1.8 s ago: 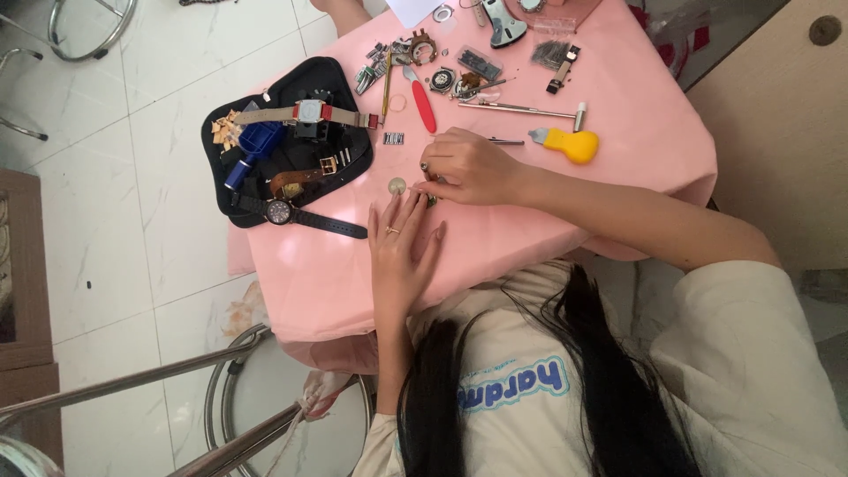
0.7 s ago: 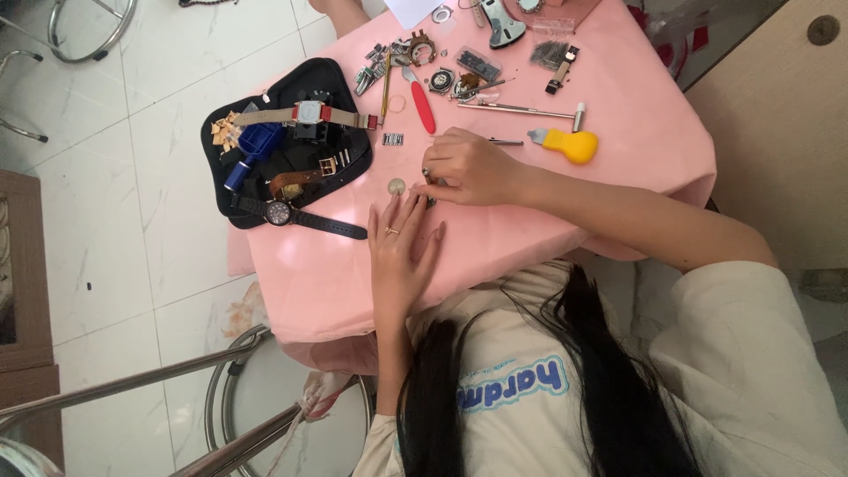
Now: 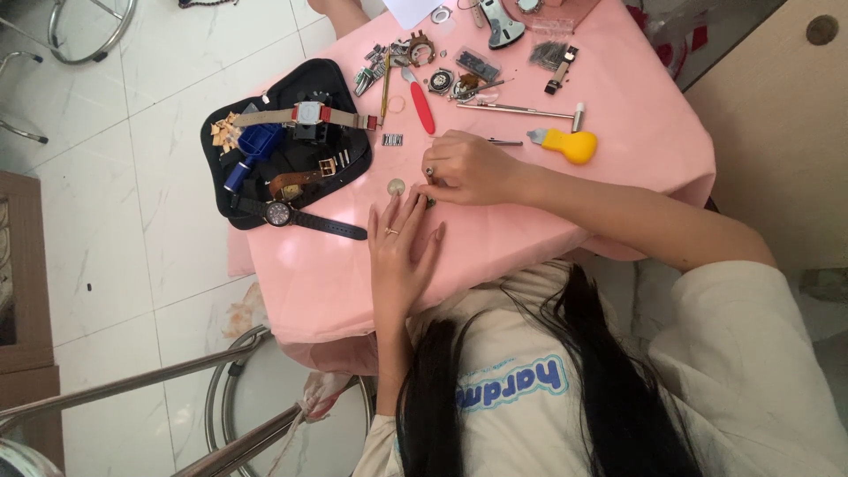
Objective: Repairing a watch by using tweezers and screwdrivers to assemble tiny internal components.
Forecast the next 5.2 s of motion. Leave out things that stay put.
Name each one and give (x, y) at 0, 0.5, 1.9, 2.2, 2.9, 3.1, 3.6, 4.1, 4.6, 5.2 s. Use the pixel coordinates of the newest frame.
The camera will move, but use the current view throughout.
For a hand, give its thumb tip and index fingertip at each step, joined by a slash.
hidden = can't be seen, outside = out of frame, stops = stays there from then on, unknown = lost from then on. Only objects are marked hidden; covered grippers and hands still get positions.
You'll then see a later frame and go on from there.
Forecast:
small precision screwdriver: (429, 172) (429, 171) (427, 166) (431, 160) (442, 144) (444, 137) (507, 55) (615, 129) (623, 129) (610, 140)
round green watch movement: (428, 200) (428, 200) (427, 198) (423, 190) (435, 164) stops
short metal watch band link piece: (392, 139) (392, 139) (392, 139) (392, 139) (392, 139) (392, 139) (392, 139) (394, 142) (414, 167) (418, 182)
left hand: (442, 229)/(426, 196) (442, 231)/(426, 197) (442, 230)/(427, 197) (444, 230)/(427, 195) (445, 229)/(429, 195) (443, 230)/(429, 196) (390, 196)/(381, 156) (429, 196)/(404, 146) (423, 195)/(415, 157) (412, 200)/(416, 178)
right hand: (416, 188)/(439, 181) (416, 188)/(434, 182) (413, 189)/(435, 180) (415, 178)/(434, 172) (423, 151)/(431, 145) (422, 143)/(431, 139) (510, 62)/(487, 28) (578, 129)/(593, 109) (590, 120)/(607, 120) (569, 142)/(588, 131)

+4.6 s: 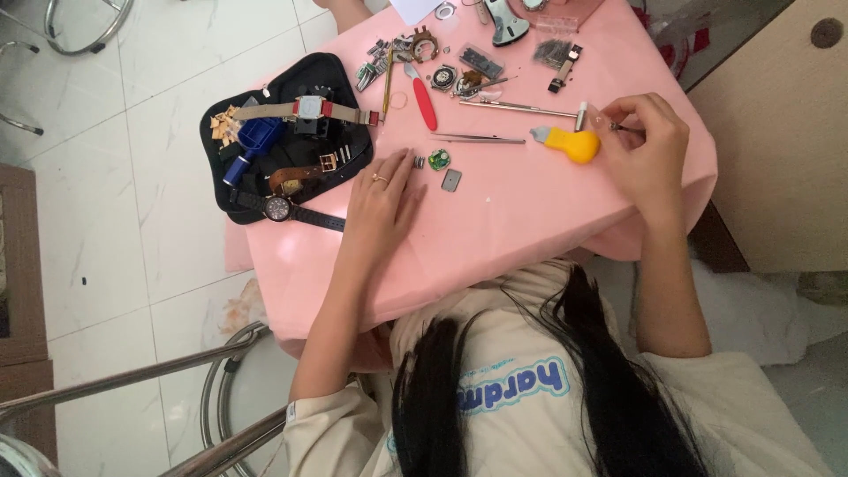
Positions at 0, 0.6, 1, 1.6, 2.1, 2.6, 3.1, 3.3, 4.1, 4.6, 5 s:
small precision screwdriver: (624, 129) (611, 140) (598, 137) (618, 141) (505, 192) (497, 199) (491, 205) (489, 210) hidden hidden hidden
short metal watch band link piece: (415, 162) (419, 177) (419, 188) (432, 198) (445, 202) stops
yellow-handled case opener knife: (570, 143) (564, 142) (567, 141) (575, 135) (481, 192) (479, 193) (476, 195) (473, 199) (459, 204) (473, 201) (464, 196)
left hand: (423, 190)/(416, 152) (412, 195)/(417, 173) (431, 219)/(417, 180) (457, 233)/(429, 195) (463, 243)/(443, 200) (463, 242)/(443, 201) (463, 243)/(443, 202) stops
right hand: (592, 119)/(608, 119) (571, 141)/(589, 130) (553, 159)/(577, 127) (562, 137)/(576, 124) (474, 190)/(479, 178) (471, 196)/(475, 183) (468, 199)/(470, 184) (465, 200)/(468, 186) (441, 198)/(455, 199) (456, 207)/(462, 196) (443, 199)/(458, 191)

